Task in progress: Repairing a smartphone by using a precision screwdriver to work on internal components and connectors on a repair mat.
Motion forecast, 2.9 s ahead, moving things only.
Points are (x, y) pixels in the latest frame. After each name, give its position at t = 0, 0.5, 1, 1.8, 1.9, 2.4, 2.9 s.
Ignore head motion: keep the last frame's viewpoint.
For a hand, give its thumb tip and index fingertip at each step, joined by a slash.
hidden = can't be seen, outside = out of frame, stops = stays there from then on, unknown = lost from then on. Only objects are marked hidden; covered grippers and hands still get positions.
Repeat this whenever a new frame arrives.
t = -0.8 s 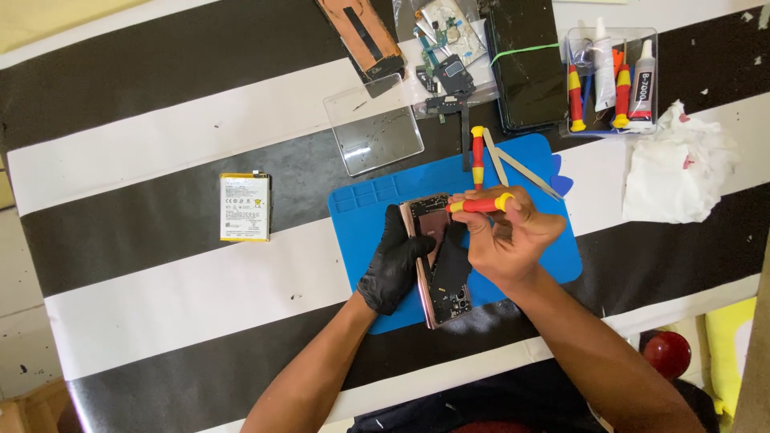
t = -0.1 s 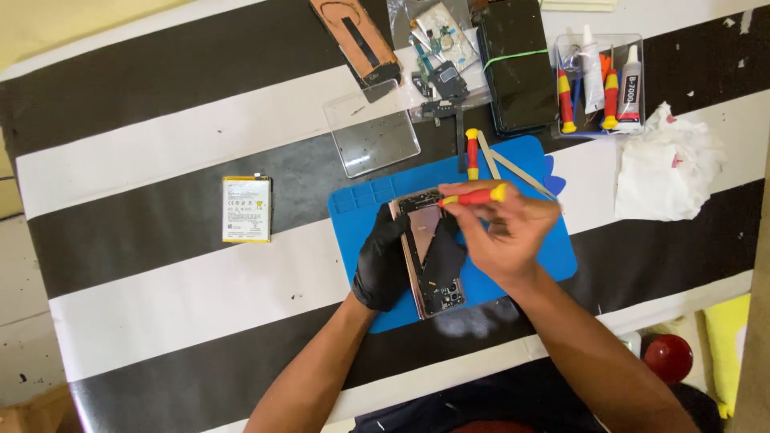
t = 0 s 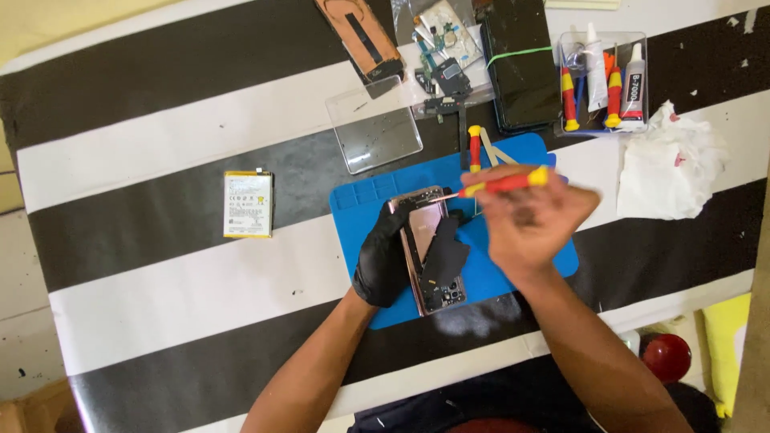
red and yellow precision screwdriver: (496, 185) (559, 178) (557, 175) (552, 101) (514, 82) (412, 100) (416, 100)
opened rose-gold smartphone: (430, 250) (429, 250) (422, 249) (388, 231) (398, 236) stops
left hand: (423, 204)/(433, 187) (415, 230)/(425, 188) (410, 236)/(422, 191) (373, 216)/(389, 175) (385, 221)/(407, 183) (389, 215)/(409, 184) (390, 223)/(400, 187)
right hand: (479, 191)/(547, 171) (557, 173)/(611, 152) (555, 170)/(602, 139) (542, 106)/(606, 53) (507, 89)/(558, 31) (405, 114)/(426, 65) (409, 112)/(430, 63)

